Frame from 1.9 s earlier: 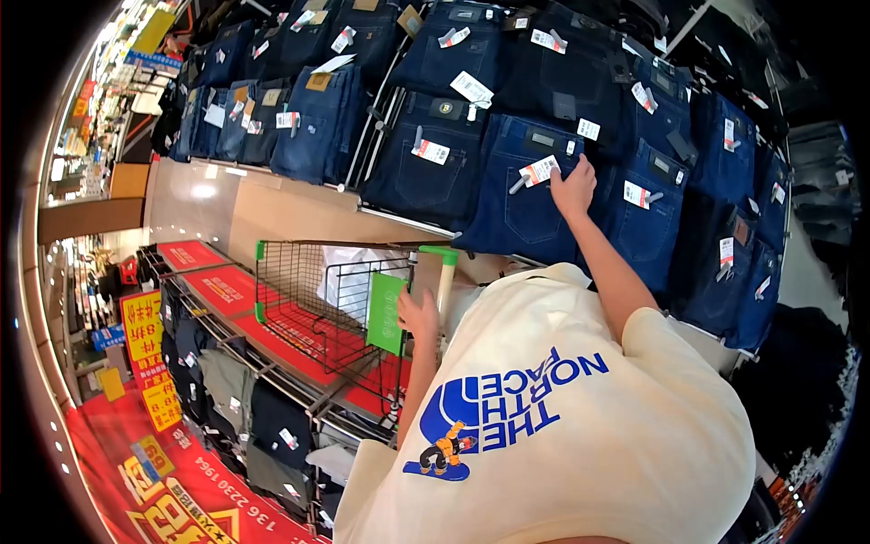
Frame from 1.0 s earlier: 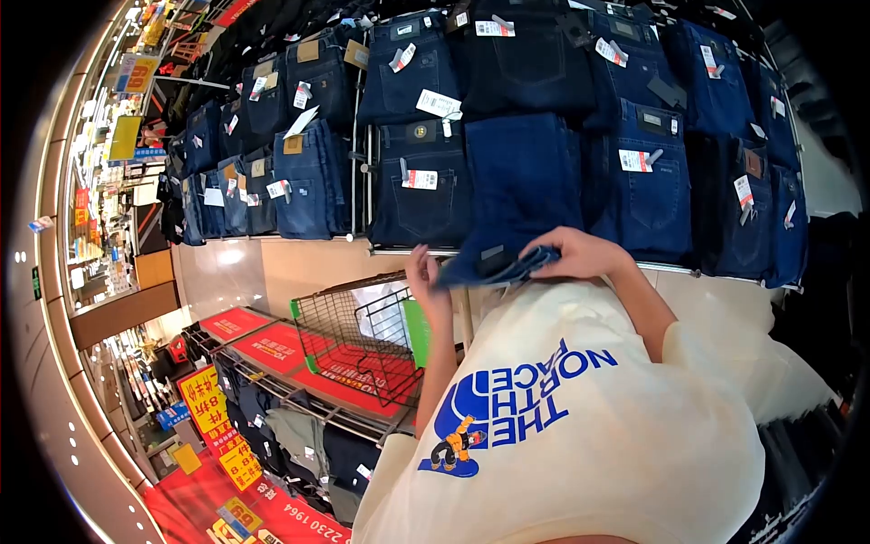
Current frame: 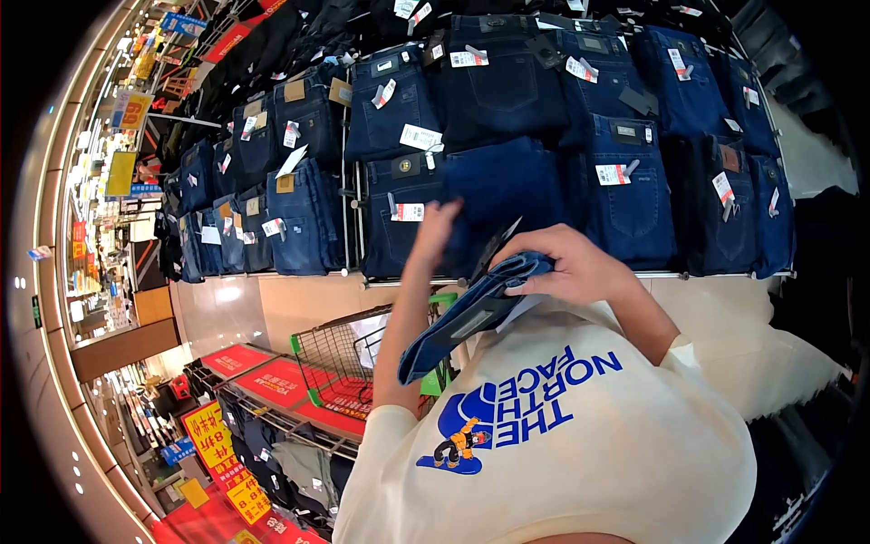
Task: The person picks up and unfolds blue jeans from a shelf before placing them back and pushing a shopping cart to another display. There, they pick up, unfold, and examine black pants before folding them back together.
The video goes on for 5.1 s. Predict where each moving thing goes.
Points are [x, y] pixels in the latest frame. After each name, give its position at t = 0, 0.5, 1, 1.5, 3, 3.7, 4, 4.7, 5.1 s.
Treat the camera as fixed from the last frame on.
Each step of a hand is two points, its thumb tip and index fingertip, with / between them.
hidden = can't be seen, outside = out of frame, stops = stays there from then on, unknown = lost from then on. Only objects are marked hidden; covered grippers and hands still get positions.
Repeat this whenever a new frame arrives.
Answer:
dark blue jeans: [492, 238] [553, 191] [554, 222] [535, 207] [493, 216] [500, 228] [496, 234] [470, 155] [508, 200]
left hand: [461, 198]/[458, 200] [279, 226]/[289, 217] [335, 256]/[329, 248] [305, 243]/[283, 226] [556, 266]/[560, 247] [539, 257]/[546, 257] [508, 255]/[515, 248] [405, 196]/[407, 182] [486, 252]/[471, 245]
right hand: [514, 290]/[501, 268] [747, 111]/[752, 109] [705, 138]/[704, 139] [690, 121]/[686, 119] [423, 179]/[437, 159] [534, 183]/[558, 175] [532, 206]/[557, 193] [523, 146]/[522, 124] [552, 234]/[562, 222]

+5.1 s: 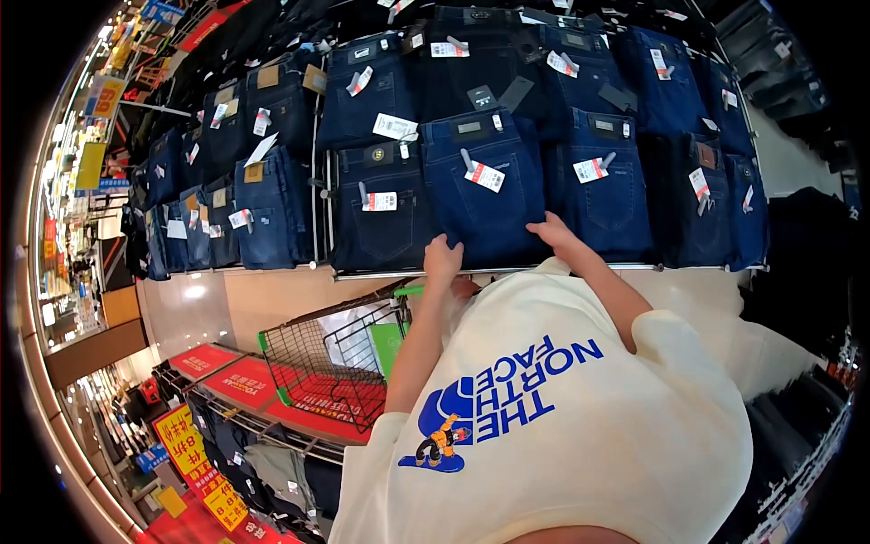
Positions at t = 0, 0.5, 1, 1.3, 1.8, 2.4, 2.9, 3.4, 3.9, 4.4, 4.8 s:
dark blue jeans: [483, 190] [485, 194] [467, 135] stops
blue jeans with faded wash: [602, 184] [602, 184] [602, 180] [595, 179] [582, 152] [479, 194] [478, 195] [523, 185] [537, 182] stops
left hand: [460, 243]/[444, 236] [456, 247]/[440, 241] [453, 249]/[432, 228] [461, 249]/[446, 228] [513, 215]/[495, 176] [438, 225]/[424, 228] [437, 208]/[430, 206] [509, 223]/[499, 195] [514, 231]/[516, 192] [506, 213]/[515, 194] [504, 207]/[507, 195]
right hand: [527, 225]/[536, 213] [579, 201]/[588, 199] [575, 188]/[600, 166] [610, 182]/[620, 169] [597, 183]/[596, 154] [497, 235]/[483, 210] [489, 242]/[482, 204] [582, 170]/[591, 162] [609, 184]/[611, 177] [609, 172]/[613, 163] [617, 170]/[621, 161]

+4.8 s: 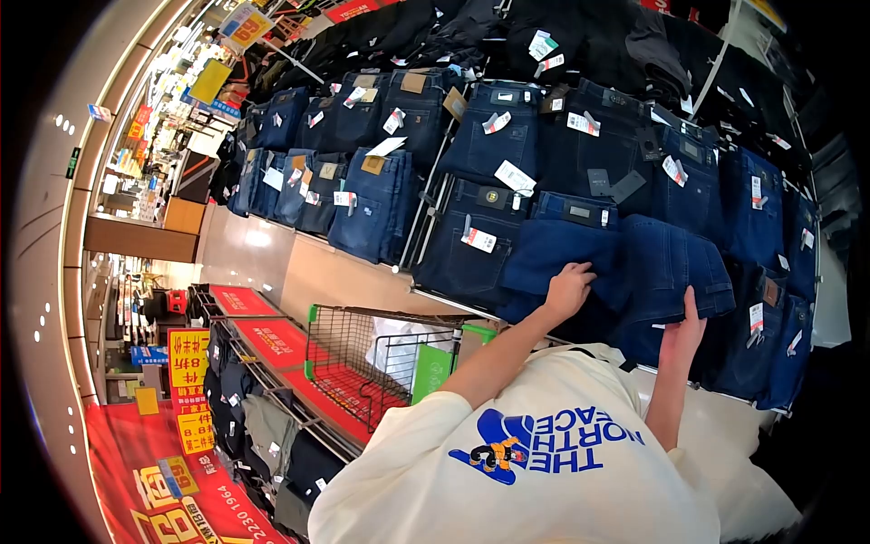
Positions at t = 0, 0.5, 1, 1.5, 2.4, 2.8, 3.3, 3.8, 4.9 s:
blue jeans with faded wash: [625, 272] [613, 272] [606, 274] [612, 278] [633, 278] [625, 274] [566, 269] [573, 268] [734, 292]
left hand: [587, 287]/[593, 277] [486, 223]/[496, 214] [416, 265]/[425, 255] [396, 245]/[405, 241] [537, 235]/[535, 238] [602, 315]/[617, 291] [591, 337]/[577, 334] [590, 349]/[593, 317] [617, 223]/[616, 183]
right hand: [691, 288]/[698, 280] [711, 290]/[719, 282] [738, 295]/[734, 283] [757, 307]/[752, 299] [738, 299]/[736, 284] [682, 269]/[684, 262] [583, 267]/[588, 245] [616, 258]/[625, 253] [732, 234]/[732, 210]

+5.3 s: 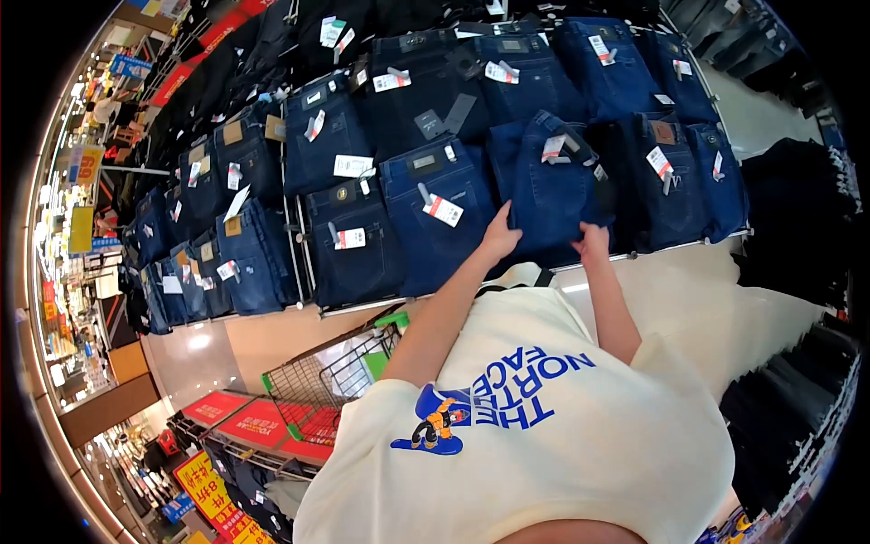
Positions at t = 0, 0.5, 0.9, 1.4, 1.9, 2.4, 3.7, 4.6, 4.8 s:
blue jeans with faded wash: [557, 184] [553, 187] [548, 188] [480, 231] [480, 231] [480, 231] hidden hidden hidden
shopping cart with green trim: [333, 378] [333, 378] [333, 378] [335, 398] [306, 426] [294, 440] [285, 447] [241, 420] [229, 415]
left hand: [521, 233]/[509, 198] [520, 257]/[518, 223] [408, 281]/[405, 266] [389, 380]/[401, 382] [405, 410]/[400, 410] [387, 426]/[395, 428] [362, 432]/[366, 433] [312, 422]/[319, 423] [297, 418]/[305, 420]
right hand: [580, 222]/[586, 212] [593, 242]/[598, 235] [584, 238]/[587, 235] [478, 203]/[475, 183] [376, 352]/[353, 348] [367, 367]/[346, 366] [344, 383]/[339, 375] [300, 373]/[296, 366] [285, 372]/[283, 366]

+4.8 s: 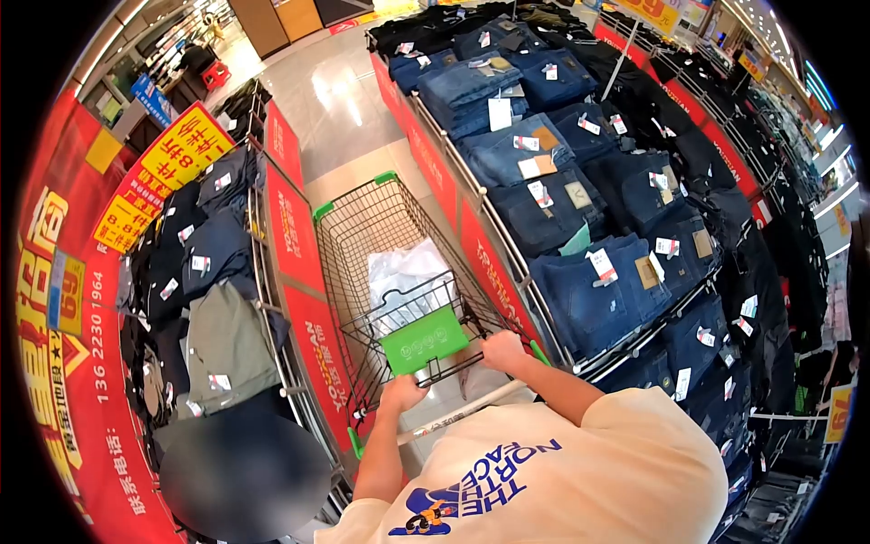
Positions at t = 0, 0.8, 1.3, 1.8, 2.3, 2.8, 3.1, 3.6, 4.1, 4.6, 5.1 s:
shopping cart with green trim: [398, 279] [389, 218] [371, 176] [352, 145] [345, 131] [339, 113] [338, 98] [337, 85] [337, 79] [328, 66] [322, 58]
left hand: [427, 389]/[418, 390] [403, 337]/[395, 336] [373, 289]/[367, 292] [355, 249]/[347, 255] [350, 225]/[341, 234] [342, 195]/[337, 203] [339, 174]/[334, 183] [340, 154]/[335, 162] [338, 145]/[332, 154] [325, 125]/[323, 132] [320, 109]/[315, 117]
right hand: [486, 358]/[490, 351] [461, 311]/[467, 306] [435, 270]/[442, 265] [408, 232]/[418, 230] [404, 214]/[409, 210] [394, 183]/[399, 179] [385, 161]/[391, 159] [383, 140]/[389, 138] [381, 128]/[384, 128] [366, 110]/[369, 110] [352, 104]/[362, 105]

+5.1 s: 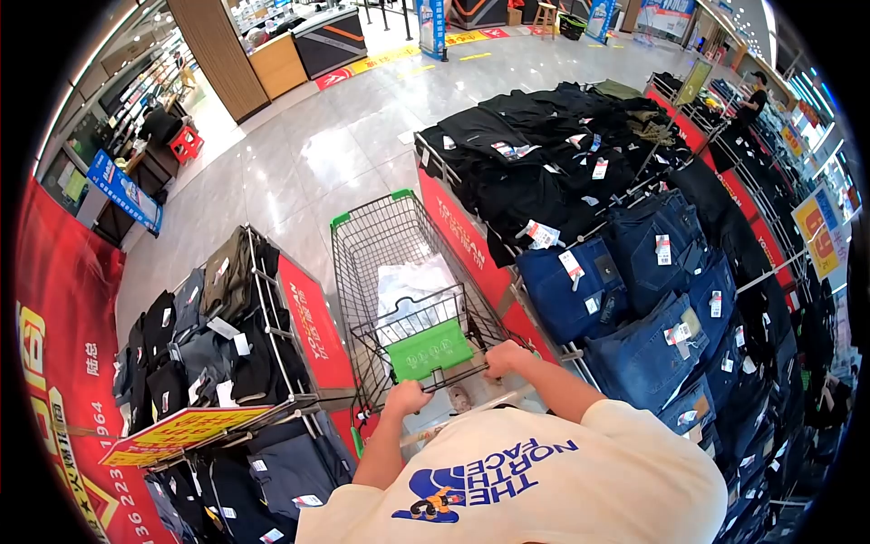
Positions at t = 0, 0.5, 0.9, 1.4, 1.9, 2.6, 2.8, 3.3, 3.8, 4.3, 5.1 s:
shopping cart with green trim: [411, 290] [400, 269] [386, 240] [366, 199] [358, 191] [322, 174] [317, 170] [305, 157] [300, 147] [290, 136] [272, 136]
left hand: [432, 393]/[421, 397] [418, 374]/[408, 376] [399, 336]/[391, 340] [379, 280]/[372, 285] [377, 259]/[371, 268] [338, 227]/[335, 233] [328, 216]/[325, 223] [316, 202]/[313, 208] [290, 202]/[288, 208] [287, 178]/[285, 186] [282, 167]/[280, 176]
right hand: [485, 377]/[495, 367] [472, 353]/[481, 346] [458, 310]/[461, 308] [431, 255]/[435, 255] [426, 233]/[431, 233] [390, 202]/[394, 203] [378, 193]/[383, 194] [362, 178]/[364, 180] [349, 170]/[353, 170] [339, 147]/[343, 147] [321, 131]/[325, 132]

